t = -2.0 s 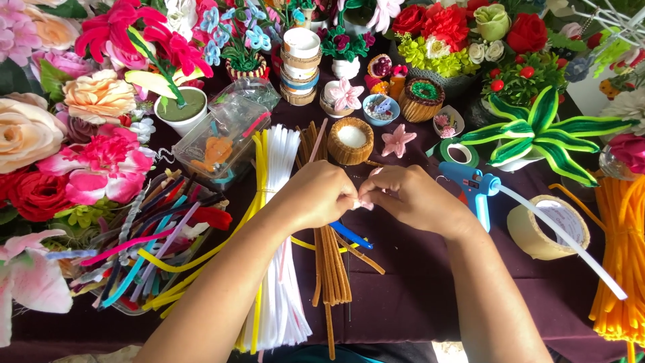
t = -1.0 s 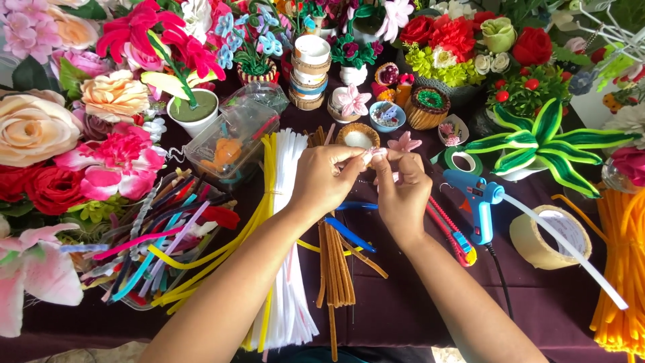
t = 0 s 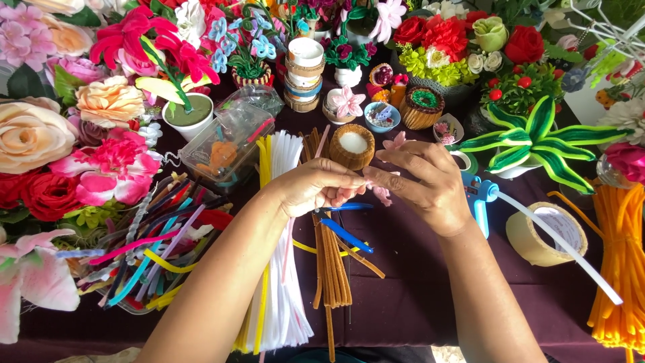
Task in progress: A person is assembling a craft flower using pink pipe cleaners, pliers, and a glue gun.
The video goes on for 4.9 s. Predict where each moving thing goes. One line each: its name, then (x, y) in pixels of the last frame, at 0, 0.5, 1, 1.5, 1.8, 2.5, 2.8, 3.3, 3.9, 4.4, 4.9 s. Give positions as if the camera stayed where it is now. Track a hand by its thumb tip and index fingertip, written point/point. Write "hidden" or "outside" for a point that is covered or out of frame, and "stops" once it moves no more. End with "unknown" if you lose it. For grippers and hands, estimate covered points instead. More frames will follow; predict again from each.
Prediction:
pink pipe cleaner petal: (368, 183) (370, 182) (368, 177) (367, 177) (371, 173) (365, 172) (363, 146) (354, 146) (373, 162) (361, 159) (363, 165)
left hand: (360, 180)/(366, 184) (363, 179)/(369, 186) (365, 181)/(372, 179) (361, 175)/(371, 175) (360, 174)/(368, 184) (356, 171)/(349, 187) (364, 160)/(364, 144) (364, 153)/(366, 152) (366, 167)/(371, 161) (361, 162)/(366, 164) (368, 167)/(372, 170)
right hand: (382, 183)/(363, 171) (380, 181)/(375, 174) (369, 173)/(370, 173) (370, 174)/(373, 171) (368, 176)/(367, 179) (368, 173)/(364, 172) (376, 150)/(372, 148) (355, 157)/(351, 160) (380, 154)/(371, 162) (375, 159)/(368, 146) (375, 161)/(369, 157)

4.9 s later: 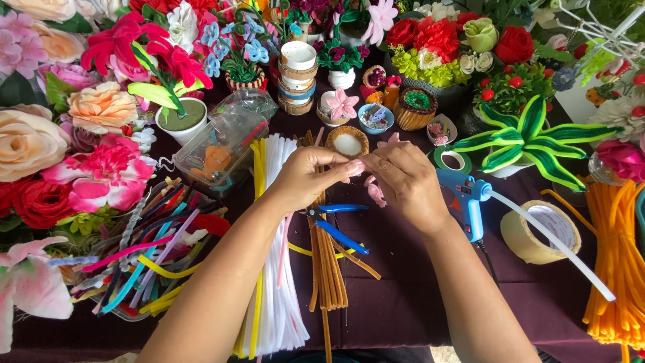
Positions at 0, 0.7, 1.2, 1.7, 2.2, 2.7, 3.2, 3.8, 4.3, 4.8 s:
pink pipe cleaner petal: (356, 167) (358, 160) (365, 160) (365, 161) (368, 161) (365, 168) (367, 170) (365, 167) (361, 161) (358, 171)
left hand: (360, 169)/(364, 171) (355, 164)/(355, 164) (357, 162)/(359, 162) (353, 162)/(357, 163) (351, 164)/(347, 163) (360, 175)/(355, 170) (361, 175)/(358, 175) (361, 171)/(357, 172) (353, 169)/(350, 168) (352, 176)/(352, 175)
right hand: (367, 163)/(362, 159) (362, 156)/(359, 158) (378, 151)/(368, 161) (375, 150)/(369, 166) (377, 147)/(369, 161) (367, 154)/(367, 167) (373, 156)/(371, 168) (378, 158)/(370, 164) (373, 156)/(368, 140) (373, 163)/(362, 158)

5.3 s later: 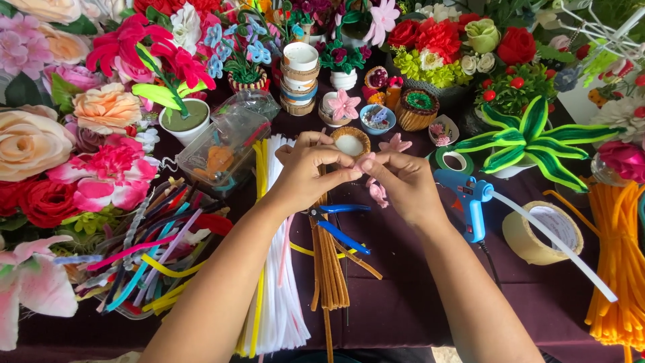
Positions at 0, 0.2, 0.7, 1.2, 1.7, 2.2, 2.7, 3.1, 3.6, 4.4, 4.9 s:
pink pipe cleaner petal: (364, 163) (363, 165) (351, 145) (350, 148) (347, 151) (344, 147) (356, 141) (363, 148) (372, 159) (378, 166) (353, 139)
left hand: (355, 172)/(352, 170) (357, 176)/(349, 174) (355, 158)/(352, 163) (355, 155)/(356, 158) (351, 152)/(355, 158) (348, 146)/(352, 153) (362, 157)/(359, 153) (357, 161)/(350, 162) (361, 168)/(357, 169) (367, 172)/(364, 173) (358, 154)/(359, 151)
right hand: (363, 163)/(361, 170) (359, 163)/(361, 166) (367, 155)/(362, 141) (347, 162)/(341, 165) (345, 167)/(346, 170) (349, 163)/(347, 167) (355, 161)/(353, 165) (381, 144)/(368, 150) (378, 146)/(369, 167) (378, 148)/(378, 165) (352, 161)/(351, 159)

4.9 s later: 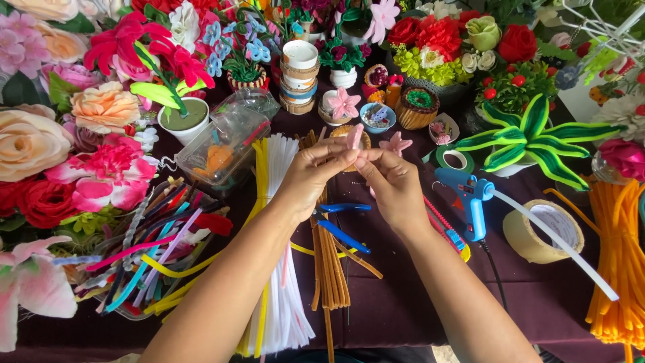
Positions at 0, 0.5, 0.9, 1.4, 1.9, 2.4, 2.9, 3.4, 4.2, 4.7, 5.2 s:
pink pipe cleaner petal: (355, 137) (355, 136) (354, 134) (376, 161) (375, 156) (375, 162) (375, 160) (372, 154) (371, 165) (370, 156) (374, 160)
left hand: (360, 152)/(360, 149) (356, 152)/(357, 151) (357, 149)/(359, 149) (364, 166)/(361, 167) (363, 166)/(361, 166) (364, 168)/(361, 170) (362, 166)/(360, 167) (361, 163)/(359, 162) (358, 170)/(361, 166) (360, 165)/(359, 163) (360, 170)/(358, 168)
right hand: (354, 159)/(352, 157) (353, 159)/(354, 162) (360, 157)/(357, 162) (379, 147)/(377, 164) (384, 140)/(375, 158) (378, 146)/(369, 166) (384, 146)/(382, 161) (398, 140)/(392, 126) (386, 157)/(376, 153) (380, 151)/(372, 153) (380, 151)/(380, 165)

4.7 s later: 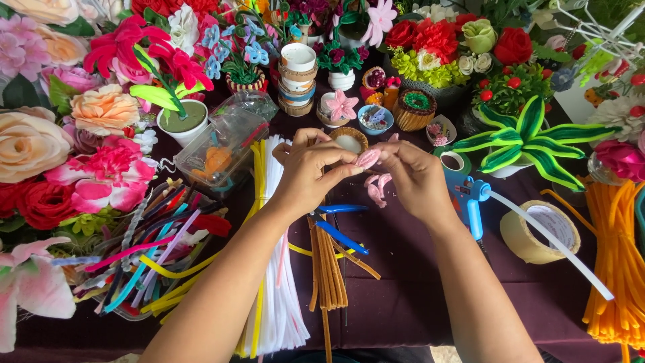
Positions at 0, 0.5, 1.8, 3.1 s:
pink pipe cleaner petal: (368, 158) (371, 162) (393, 152) hidden
left hand: (357, 168)/(357, 165) (358, 172)/(355, 170) (357, 165)/(360, 143) (325, 164)/(340, 152)
right hand: (377, 153)/(370, 155) (378, 153)/(378, 167) (401, 145)/(394, 155) (361, 203)/(359, 202)

